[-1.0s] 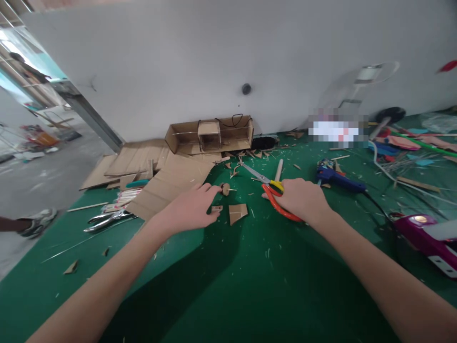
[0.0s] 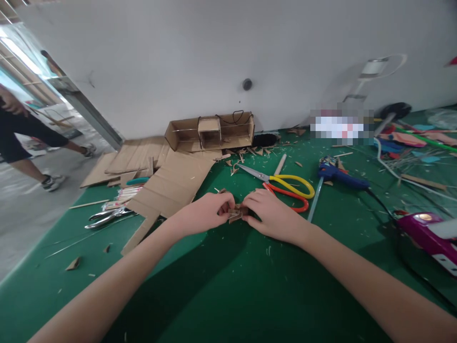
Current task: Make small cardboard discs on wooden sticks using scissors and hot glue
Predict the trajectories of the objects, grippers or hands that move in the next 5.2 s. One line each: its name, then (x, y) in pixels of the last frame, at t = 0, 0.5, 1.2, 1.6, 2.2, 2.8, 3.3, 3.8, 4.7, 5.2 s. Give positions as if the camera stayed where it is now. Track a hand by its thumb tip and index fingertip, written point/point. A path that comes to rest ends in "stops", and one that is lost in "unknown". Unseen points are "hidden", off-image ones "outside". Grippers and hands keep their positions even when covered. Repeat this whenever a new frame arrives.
scissors with red and yellow handles: (275, 184) (275, 184) (275, 184) (275, 184) (275, 184) (260, 172) (271, 171) (270, 172) (262, 180) (262, 180)
thin metal nail: hidden hidden hidden hidden hidden hidden hidden hidden (265, 165) (239, 156)
right hand: (244, 216)/(243, 214) (245, 216)/(241, 212) (243, 218)/(239, 219) (244, 218)/(241, 221) (247, 213)/(241, 209) (263, 180)/(265, 180) (208, 187)/(210, 186) (281, 167)/(278, 168) (278, 166)/(278, 170) (250, 160)/(247, 171)

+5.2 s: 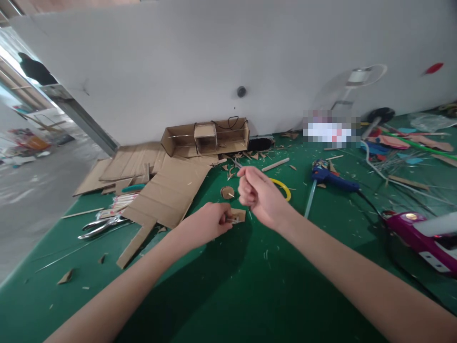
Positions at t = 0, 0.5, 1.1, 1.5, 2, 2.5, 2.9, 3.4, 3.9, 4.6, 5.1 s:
small square cardboard piece: (238, 215) (234, 219) (232, 221) (232, 220) (235, 221) (236, 220) (237, 217) (233, 217) (233, 217) (227, 220) (222, 222)
tiny cardboard tab with a hole: (233, 218) hidden hidden hidden hidden hidden (232, 215) (223, 210) (217, 207) (209, 203) hidden
thin metal nail: (236, 163) hidden hidden hidden hidden hidden (238, 212) (237, 213) (236, 214) hidden hidden
left hand: (230, 225)/(228, 222) (228, 226)/(225, 227) (230, 227)/(223, 228) (230, 228)/(225, 227) (231, 228)/(226, 227) (231, 226)/(228, 220) (232, 222)/(230, 219) (219, 211)/(220, 214) (209, 212)/(214, 200) (208, 208)/(210, 202) (228, 224)/(225, 217)
right hand: (246, 167)/(244, 177) (230, 197)/(235, 212) (227, 195)/(222, 195) (227, 197)/(224, 203) (228, 198)/(222, 205) (233, 207)/(238, 213) (252, 210)/(255, 218) (237, 207)/(261, 208) (242, 210)/(253, 215) (245, 214)/(244, 228) (245, 212)/(245, 223)

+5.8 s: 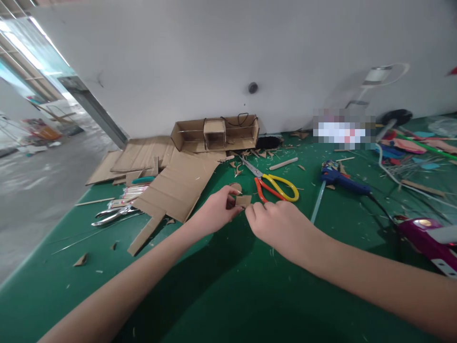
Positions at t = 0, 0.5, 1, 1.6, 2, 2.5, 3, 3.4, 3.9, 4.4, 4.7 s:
small square cardboard piece: (243, 201) (234, 187) (234, 184) (238, 187) (238, 188) (238, 189) (238, 194) (231, 195) (220, 188) (221, 183) (221, 177)
thin metal nail: hidden (237, 192) (240, 193) (243, 194) (243, 194) (242, 194) hidden hidden hidden (243, 177) (246, 177)
left hand: (240, 207)/(237, 202) (231, 193)/(231, 197) (231, 192)/(233, 193) (234, 196)/(238, 197) (235, 196)/(239, 194) (235, 198)/(239, 200) (240, 202)/(239, 184) (243, 201)/(245, 195) (228, 194)/(232, 190) (220, 175)/(230, 171) (227, 179)/(227, 176)
right hand: (272, 215)/(260, 216) (248, 202)/(243, 206) (244, 193)/(242, 204) (247, 194)/(247, 204) (246, 199)/(246, 207) (245, 199)/(243, 207) (244, 196)/(246, 205) (242, 202)/(237, 206) (244, 199)/(247, 210) (254, 188)/(247, 166) (276, 191)/(277, 190)

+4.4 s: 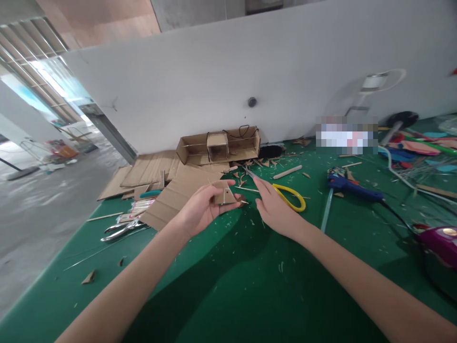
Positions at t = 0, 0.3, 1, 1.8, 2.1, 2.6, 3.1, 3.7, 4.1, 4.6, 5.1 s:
scissors with red and yellow handles: (280, 192) (272, 192) (284, 176) (257, 202) (256, 202) (256, 202) (257, 203) stops
small square cardboard piece: (225, 195) (225, 189) (222, 184) (213, 169) stops
left hand: (225, 187)/(234, 182) (231, 191)/(231, 188) (227, 185)/(226, 180) (219, 177)/(214, 181) (221, 179)/(216, 183) (221, 179)/(217, 184) (222, 179)/(218, 183) (223, 181)/(215, 188) (223, 179)/(217, 187) (213, 174)/(214, 181) (211, 171)/(211, 177)
right hand: (259, 198)/(250, 177) (282, 201)/(283, 200) (271, 193)/(273, 188) (255, 223)/(265, 216) (256, 223)/(264, 216) (255, 224)/(265, 216) (255, 222)/(264, 216) (252, 222)/(268, 216) (253, 225)/(268, 216) (253, 222)/(267, 217) (256, 229)/(268, 217)

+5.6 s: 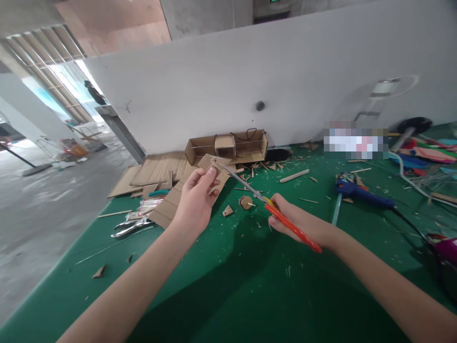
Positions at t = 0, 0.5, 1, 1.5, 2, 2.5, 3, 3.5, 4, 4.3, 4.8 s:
small square cardboard piece: (214, 170) (222, 172) (222, 172) (223, 172) (223, 174) (224, 174) (229, 178) (230, 179) (232, 179) (231, 180) (234, 183)
left hand: (217, 171)/(207, 178) (228, 178)/(224, 178) (227, 177)/(222, 183) (227, 177)/(226, 182) (228, 179)/(227, 184) (228, 178)/(229, 182) (230, 177)/(228, 192) (230, 178)/(230, 195) (233, 179)/(233, 194) (233, 179)/(233, 195) (237, 183)/(233, 201)

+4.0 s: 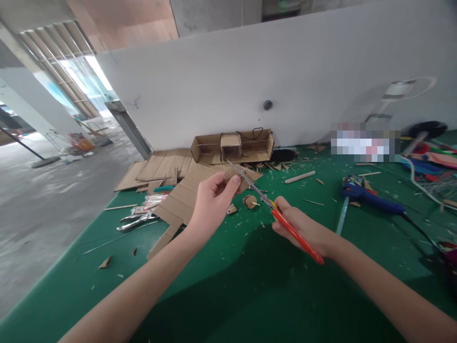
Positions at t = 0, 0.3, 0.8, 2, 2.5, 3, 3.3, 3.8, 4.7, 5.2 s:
scissors with red and yellow handles: (274, 209) (273, 210) (273, 209) (285, 189) (281, 194) (287, 197) (295, 199) stops
small square cardboard piece: (239, 177) (238, 178) (241, 181) (220, 172) (227, 175) (244, 191) (257, 211) stops
left hand: (240, 177)/(240, 192) (240, 177)/(240, 193) (244, 181)/(239, 199) (216, 167)/(214, 182) (228, 173)/(231, 182) (245, 189)/(244, 196) (264, 209)/(264, 218) (262, 205)/(258, 213) (260, 209)/(262, 213) (263, 206)/(258, 215)
right hand: (267, 226)/(281, 222) (266, 229)/(280, 223) (266, 229)/(280, 222) (282, 200)/(294, 199) (279, 204)/(291, 201) (287, 199)/(285, 193) (263, 214)/(258, 213) (263, 211)/(263, 214) (262, 211)/(264, 216) (263, 211)/(258, 212)

